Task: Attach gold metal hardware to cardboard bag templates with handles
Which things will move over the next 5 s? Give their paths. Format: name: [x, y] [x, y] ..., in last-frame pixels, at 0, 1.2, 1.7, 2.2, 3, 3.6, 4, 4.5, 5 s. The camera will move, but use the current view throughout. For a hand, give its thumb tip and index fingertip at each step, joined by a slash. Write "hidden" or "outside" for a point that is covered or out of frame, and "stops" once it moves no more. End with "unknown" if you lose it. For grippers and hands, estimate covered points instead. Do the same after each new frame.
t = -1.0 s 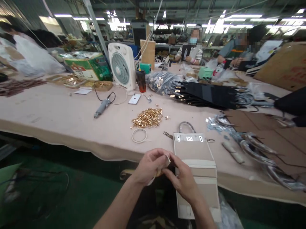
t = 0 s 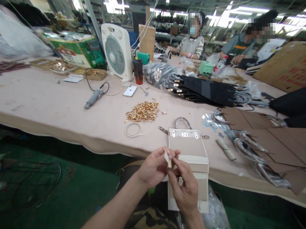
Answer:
wide white tape strip with tan backing: [168, 161] [171, 169] [206, 178] [216, 174] [204, 175] [188, 156] stops
left hand: [168, 156]/[168, 157] [180, 156]/[177, 156] [222, 181]/[225, 162] [219, 179]/[229, 172] [213, 169]/[208, 176] [192, 154]/[193, 159] [192, 154]/[193, 159] [197, 154]/[196, 158] [190, 158]/[192, 143]
right hand: [172, 172]/[173, 159] [167, 202]/[164, 202] [202, 201]/[199, 200] [222, 182]/[217, 176] [223, 199]/[220, 200] [201, 132]/[200, 134] [198, 132]/[197, 134] [195, 132]/[194, 130] [209, 132]/[207, 129]

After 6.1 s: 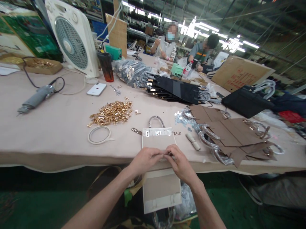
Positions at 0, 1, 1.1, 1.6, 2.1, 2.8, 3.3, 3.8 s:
wide white tape strip with tan backing: [160, 156] [153, 157] [153, 156] [153, 156] [153, 156] [154, 150] [153, 151] [153, 152]
left hand: [163, 157]/[168, 159] [161, 155]/[162, 157] [161, 155]/[162, 157] [160, 154]/[162, 157] [160, 153]/[163, 157] [156, 148]/[155, 135] [157, 153]/[160, 141] [157, 152]/[159, 156]
right hand: [167, 156]/[165, 157] [158, 130]/[157, 132] [158, 131]/[157, 132] [157, 131]/[156, 132] [156, 129]/[154, 128] [170, 127]/[169, 124] [158, 150]/[155, 150] [159, 151]/[158, 154]

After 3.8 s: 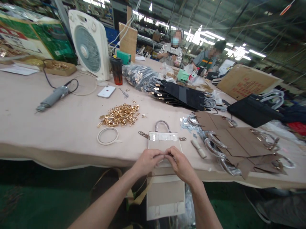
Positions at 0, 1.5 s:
wide white tape strip with tan backing: [160, 157] [154, 162]
right hand: [166, 156]/[165, 159] [153, 135]/[152, 136]

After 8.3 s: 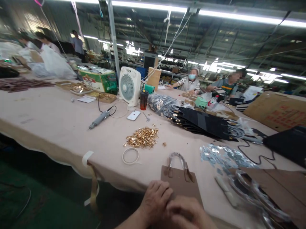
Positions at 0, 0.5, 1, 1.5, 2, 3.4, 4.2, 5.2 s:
small gold clasp: [164, 144] [176, 153] [189, 164] [202, 196] [209, 202] [220, 224] outside [219, 228]
left hand: [172, 202]/[173, 193] [171, 199]/[172, 191] [172, 187]/[173, 186] [198, 198]/[202, 194] [203, 207]/[208, 203] outside/[222, 224] outside outside/[221, 225]
right hand: [173, 199]/[166, 197] [164, 146]/[163, 143] [190, 164]/[187, 161] [203, 194]/[199, 199] [207, 210]/[206, 207] outside outside outside/[210, 216]

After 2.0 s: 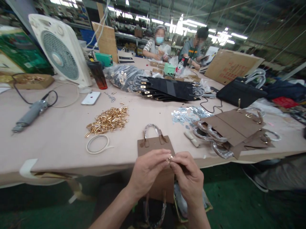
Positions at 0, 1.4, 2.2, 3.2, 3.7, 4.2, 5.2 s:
small gold clasp: [170, 158] [178, 174] [179, 180] [179, 175] [154, 159] [130, 146] [134, 146]
left hand: [168, 163]/[172, 158] [181, 179]/[182, 170] [182, 190]/[184, 177] [176, 182]/[181, 172] [158, 160]/[157, 154] [134, 147]/[133, 144] [103, 150]/[108, 148]
right hand: [172, 164]/[171, 162] [182, 178]/[181, 179] [183, 181]/[180, 179] [192, 170]/[175, 166] unknown

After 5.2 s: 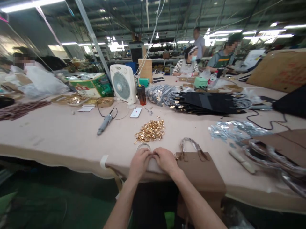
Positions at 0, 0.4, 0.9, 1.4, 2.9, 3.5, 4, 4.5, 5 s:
small gold clasp: [177, 156] [177, 156] [179, 154] [204, 163] [209, 173] [216, 175] [213, 174] [213, 179] [203, 155]
left hand: [151, 155]/[154, 154] [150, 153]/[153, 151] [179, 156]/[181, 155] [203, 162]/[201, 161] [211, 173]/[208, 173] [219, 181]/[215, 177] [215, 180]/[209, 169] [210, 180]/[212, 177] [184, 161]/[177, 148]
right hand: [154, 155]/[153, 156] [152, 160]/[149, 161] [198, 164]/[198, 160] [211, 170]/[209, 169] [211, 177]/[210, 171] [218, 175]/[213, 172] [218, 175]/[212, 172] [210, 182]/[210, 175] [202, 158]/[201, 155]

